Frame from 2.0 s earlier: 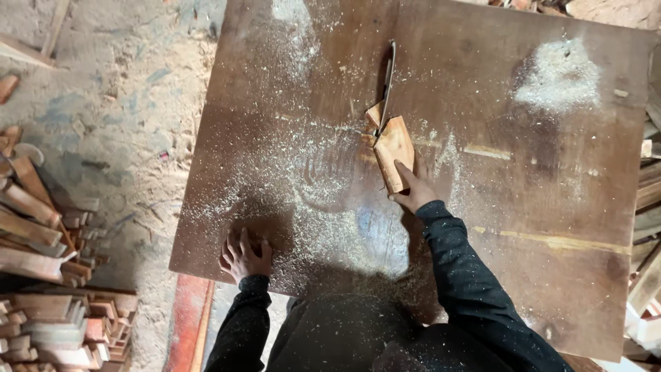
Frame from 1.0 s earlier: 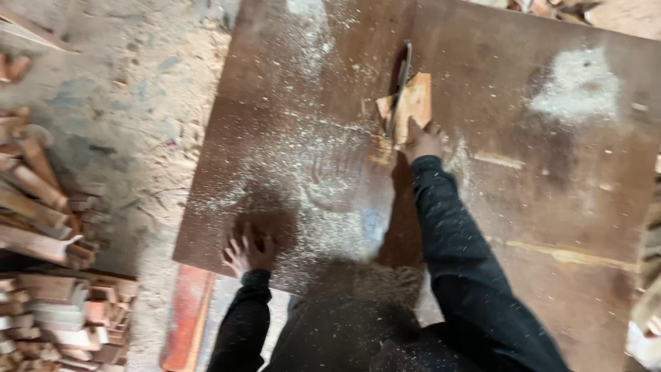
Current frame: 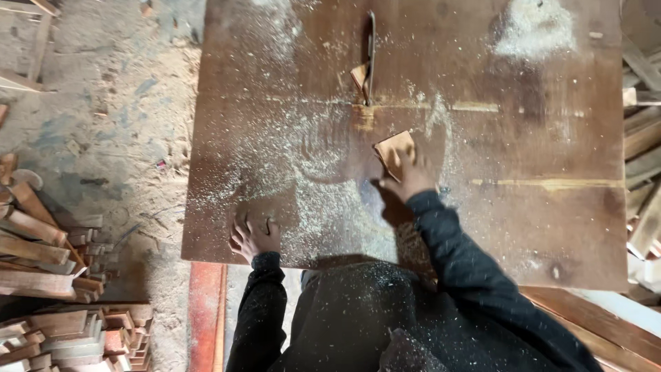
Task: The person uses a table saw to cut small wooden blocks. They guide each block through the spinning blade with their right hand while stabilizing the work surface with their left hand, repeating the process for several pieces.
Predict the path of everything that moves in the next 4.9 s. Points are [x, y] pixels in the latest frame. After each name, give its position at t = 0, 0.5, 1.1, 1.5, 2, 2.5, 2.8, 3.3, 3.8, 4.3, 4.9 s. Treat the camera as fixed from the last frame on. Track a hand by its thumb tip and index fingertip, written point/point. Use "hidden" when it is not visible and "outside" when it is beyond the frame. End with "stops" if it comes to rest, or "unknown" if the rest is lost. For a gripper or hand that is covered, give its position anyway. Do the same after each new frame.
small wooden block: [396, 154] [385, 140] [382, 114] [386, 94] [399, 111] [387, 114] [386, 105] [386, 95] [396, 92] [387, 107] [391, 96]
right hand: [383, 181]/[402, 148] [390, 169]/[397, 140] [394, 138]/[392, 114] [397, 115]/[394, 95] [404, 141]/[406, 116] [399, 143]/[396, 128] [398, 134]/[395, 121] [394, 122]/[392, 108] [399, 120]/[396, 105] [395, 139]/[390, 122] [391, 131]/[391, 111]

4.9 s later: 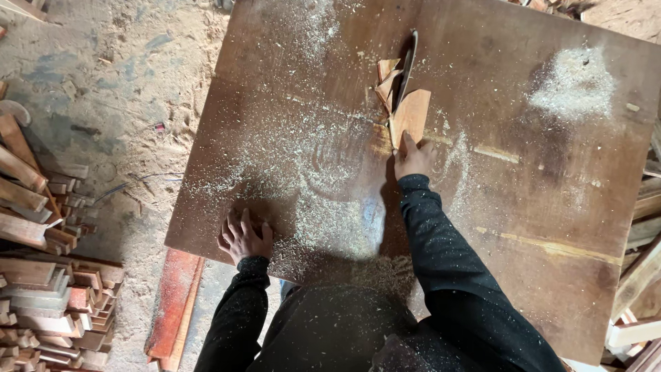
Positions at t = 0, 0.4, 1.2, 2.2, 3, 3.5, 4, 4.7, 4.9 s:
small wooden block: [410, 118] [416, 108] [411, 124] [416, 109] [413, 141] [412, 139] [410, 137] stops
right hand: [402, 153]/[406, 133] [401, 144]/[409, 121] [399, 164]/[410, 140] [401, 144]/[409, 126] [418, 171]/[419, 142] [418, 165]/[419, 137] [413, 168]/[416, 139] [395, 165]/[414, 142] [392, 163]/[413, 141]

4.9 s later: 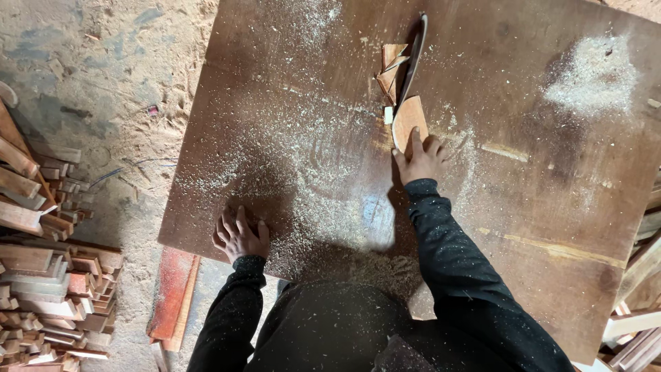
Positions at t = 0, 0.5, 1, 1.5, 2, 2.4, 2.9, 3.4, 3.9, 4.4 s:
small wooden block: [410, 124] [409, 116] [410, 122] [411, 118] [416, 111] [418, 106] [414, 113] [428, 212] [415, 188] [423, 136]
right hand: [395, 153]/[418, 130] [389, 145]/[417, 122] [400, 167]/[417, 139] [396, 160]/[416, 137] [396, 152]/[417, 131] [394, 143]/[416, 124] [404, 153]/[418, 134] [440, 181]/[450, 166] [417, 214]/[423, 191] [432, 165]/[430, 138]

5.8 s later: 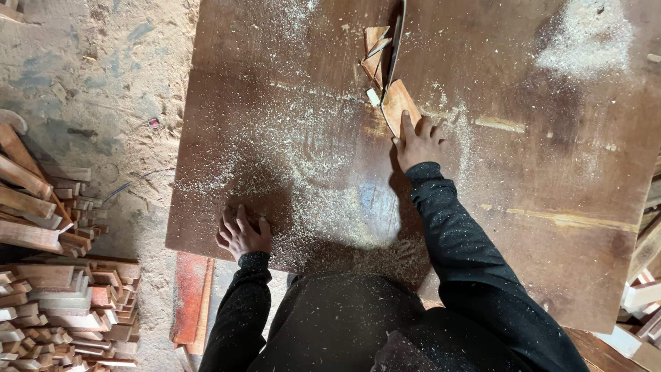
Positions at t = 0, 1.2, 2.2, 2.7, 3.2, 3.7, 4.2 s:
small wooden block: [401, 109] [404, 96] [408, 94] [401, 125] [343, 172] [356, 101] [305, 70]
left hand: [258, 218]/[237, 205] [260, 217]/[239, 204] [262, 217]/[240, 204] [272, 202]/[251, 194] [329, 177]/[329, 159] [337, 93]/[345, 81] [299, 74]/[289, 68]
right hand: [396, 138]/[408, 113] [392, 128]/[409, 100] [396, 136]/[409, 105] [404, 154]/[411, 133] [390, 231]/[406, 213] [411, 235]/[427, 228] [410, 219]/[425, 211]

